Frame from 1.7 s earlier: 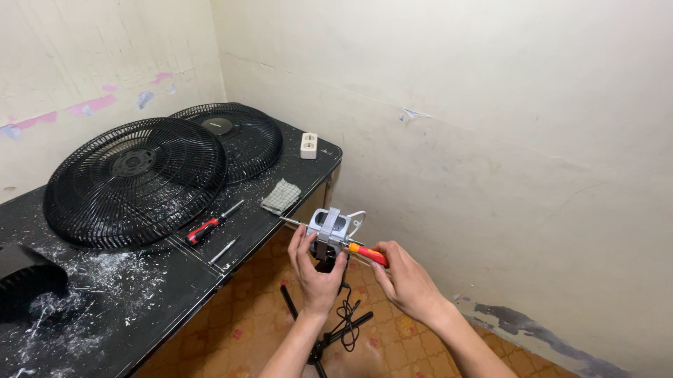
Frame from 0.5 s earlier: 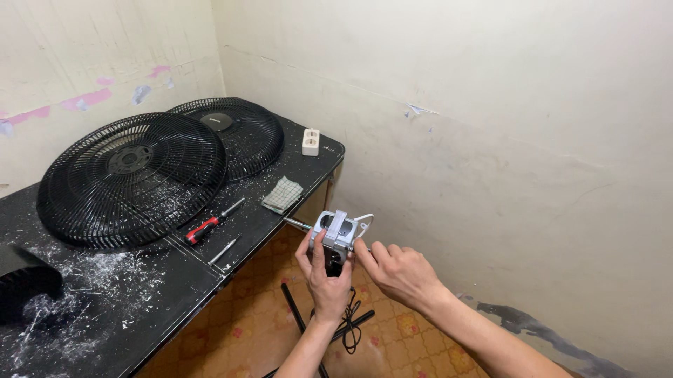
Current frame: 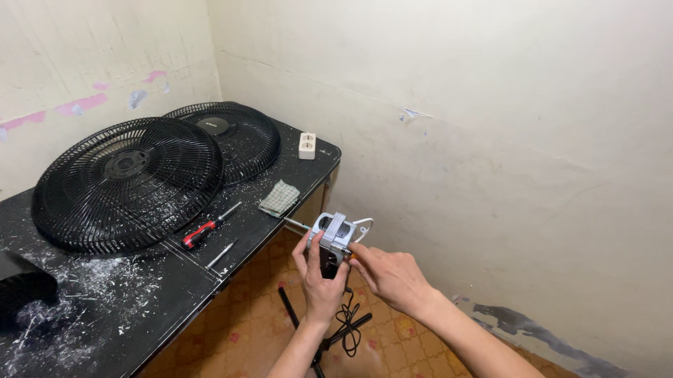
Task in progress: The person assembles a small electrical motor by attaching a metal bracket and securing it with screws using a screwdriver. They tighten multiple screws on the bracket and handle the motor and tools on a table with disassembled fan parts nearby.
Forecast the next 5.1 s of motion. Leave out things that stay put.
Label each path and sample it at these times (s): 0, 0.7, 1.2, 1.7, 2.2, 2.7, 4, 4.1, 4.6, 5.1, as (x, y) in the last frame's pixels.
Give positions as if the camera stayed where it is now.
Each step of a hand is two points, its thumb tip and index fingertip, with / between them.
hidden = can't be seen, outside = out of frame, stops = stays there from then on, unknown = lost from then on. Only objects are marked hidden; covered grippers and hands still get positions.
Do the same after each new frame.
orange-handled screwdriver: hidden hidden (370, 276) (276, 287) (155, 303) (166, 307) (160, 311) stops
fan motor on black stand: (333, 232) (339, 236) (338, 242) (336, 243) (330, 242) (330, 243) (335, 242) (333, 242) (333, 213) (328, 211)
left hand: (347, 261)/(319, 230) (354, 265)/(324, 235) (365, 293)/(345, 275) (274, 303)/(262, 291) (164, 302)/(151, 302) (190, 303)/(169, 299) (360, 276)/(336, 260) (357, 276)/(336, 259) (335, 275)/(330, 243) (344, 259)/(326, 238)
right hand: (355, 264)/(354, 246) (358, 267)/(355, 254) (366, 268)/(368, 258) (349, 259)/(358, 243) (324, 263)/(329, 232) (325, 264)/(331, 235) (347, 263)/(342, 214) (345, 258)/(339, 218) (345, 225)/(345, 193) (348, 217)/(333, 189)

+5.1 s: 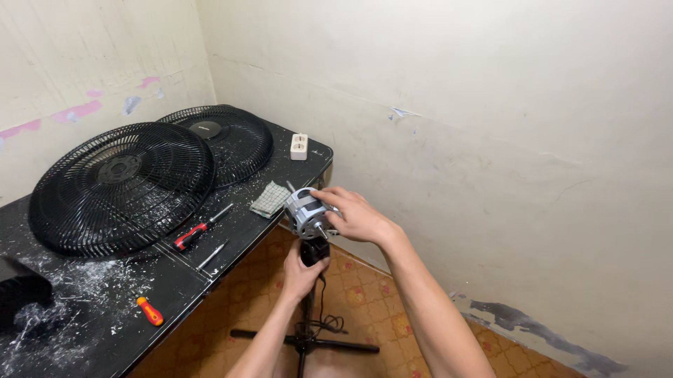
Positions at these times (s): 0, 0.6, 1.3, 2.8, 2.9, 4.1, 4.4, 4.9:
fan motor on black stand: (308, 211) (301, 209) (295, 214) stops
small silver bolt: hidden hidden hidden outside outside (297, 263) (303, 270) (314, 262)
left hand: (327, 258)/(309, 238) (327, 250)/(302, 231) (151, 321)/(143, 318) outside outside (294, 265)/(297, 255) (270, 250)/(309, 234) (273, 235)/(314, 208)
right hand: (325, 216)/(310, 189) (305, 223)/(300, 188) (293, 228)/(301, 191) (293, 224)/(304, 196) (293, 226)/(307, 194) (300, 275)/(300, 263) (312, 277)/(313, 267) (330, 283)/(330, 264)

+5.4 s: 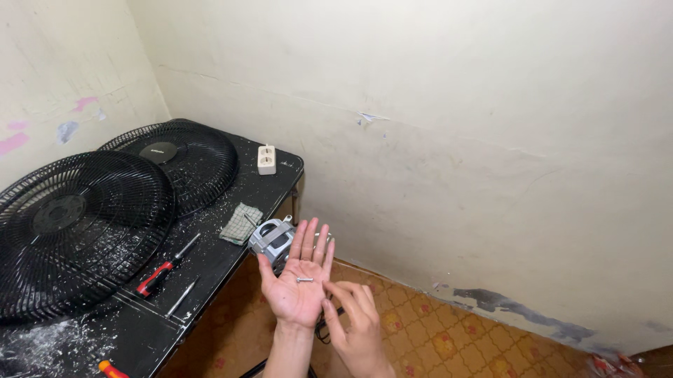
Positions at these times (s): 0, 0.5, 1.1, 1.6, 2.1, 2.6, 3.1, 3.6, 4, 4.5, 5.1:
small silver bolt: (305, 279) (312, 287) (312, 279) (315, 271) (315, 274) (315, 281) (302, 305) (319, 290) (327, 288) (322, 284) (291, 284)
left hand: (257, 253)/(306, 222) (264, 252)/(314, 223) (270, 248)/(321, 222) (306, 265)/(328, 245) (307, 276)/(320, 260) (293, 274)/(304, 270) (291, 270)/(301, 274) (292, 276)/(296, 266) (289, 279)/(295, 266) (261, 290)/(271, 285) (231, 257)/(243, 255)
right hand: (326, 304)/(327, 283) (316, 292)/(319, 283) (318, 285)/(320, 277) (322, 277)/(325, 268) (324, 280)/(327, 273) (323, 287)/(321, 274) (305, 314)/(305, 299) (326, 297)/(326, 290) (331, 292)/(323, 287) (326, 291)/(325, 284) (295, 286)/(292, 282)

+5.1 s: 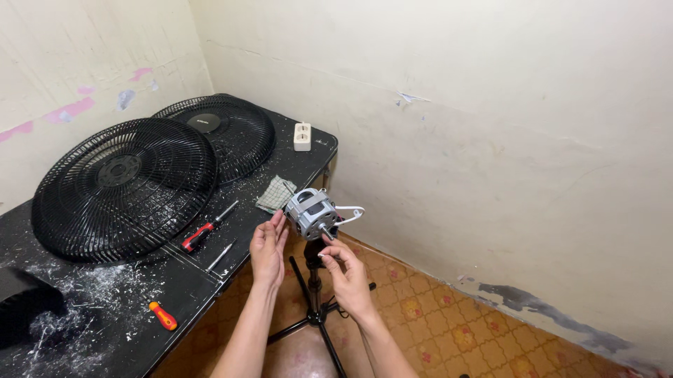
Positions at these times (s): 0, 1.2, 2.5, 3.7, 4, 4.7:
small silver bolt: (322, 255) (332, 224) (316, 236) (322, 230) stops
left hand: (267, 226)/(277, 225) (295, 225)/(301, 225) (289, 233)/(294, 232) (304, 234)/(309, 233) stops
right hand: (325, 257)/(323, 254) (337, 226)/(339, 222) (321, 234)/(326, 233) (330, 228)/(327, 225) stops

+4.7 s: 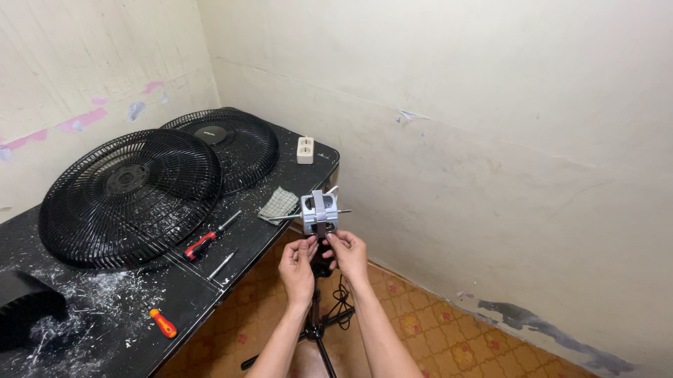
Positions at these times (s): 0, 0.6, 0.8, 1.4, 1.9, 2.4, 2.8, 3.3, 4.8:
left hand: (303, 243)/(309, 242) (303, 242)/(309, 241) (304, 243)/(310, 243) (302, 241)/(307, 242) (296, 241)/(303, 241) (296, 241)/(304, 240) (298, 241)/(304, 240) (291, 247)/(297, 242) (256, 270)/(261, 266)
right hand: (330, 234)/(328, 233) (328, 234)/(326, 236) (329, 234)/(325, 234) (329, 238)/(329, 235) (325, 240)/(326, 238) (326, 241)/(328, 236) (317, 244)/(326, 237) (323, 242)/(327, 239) (306, 261)/(310, 255)

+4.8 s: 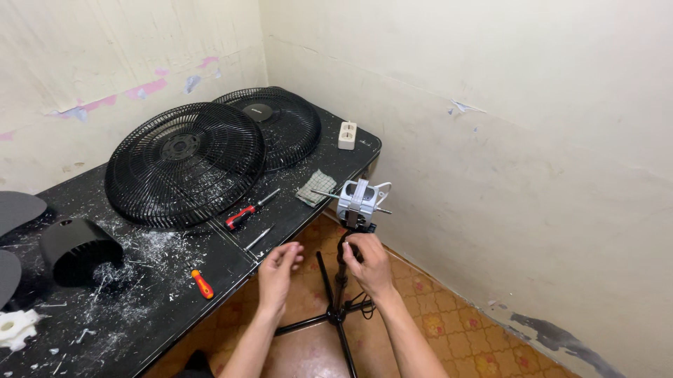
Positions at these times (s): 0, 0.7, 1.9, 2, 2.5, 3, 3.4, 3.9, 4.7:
orange-handled screwdriver: (201, 283) (198, 276) (327, 250) (330, 249) (335, 239) (341, 249) (344, 254) (350, 247) (387, 251)
left hand: (293, 249)/(298, 245) (205, 280)/(185, 273) (332, 243)/(334, 240) (338, 242)/(339, 239) (347, 238)/(352, 240) (354, 248)/(356, 247) (357, 254)/(356, 253) (352, 258)/(350, 254) (333, 227)/(339, 223)
right hand: (344, 246)/(349, 241) (349, 244)/(352, 240) (354, 241)/(355, 235) (354, 241)/(354, 234) (356, 242)/(354, 233) (351, 243)/(354, 233) (351, 245)/(355, 243) (362, 233)/(360, 231) (377, 244)/(377, 234)

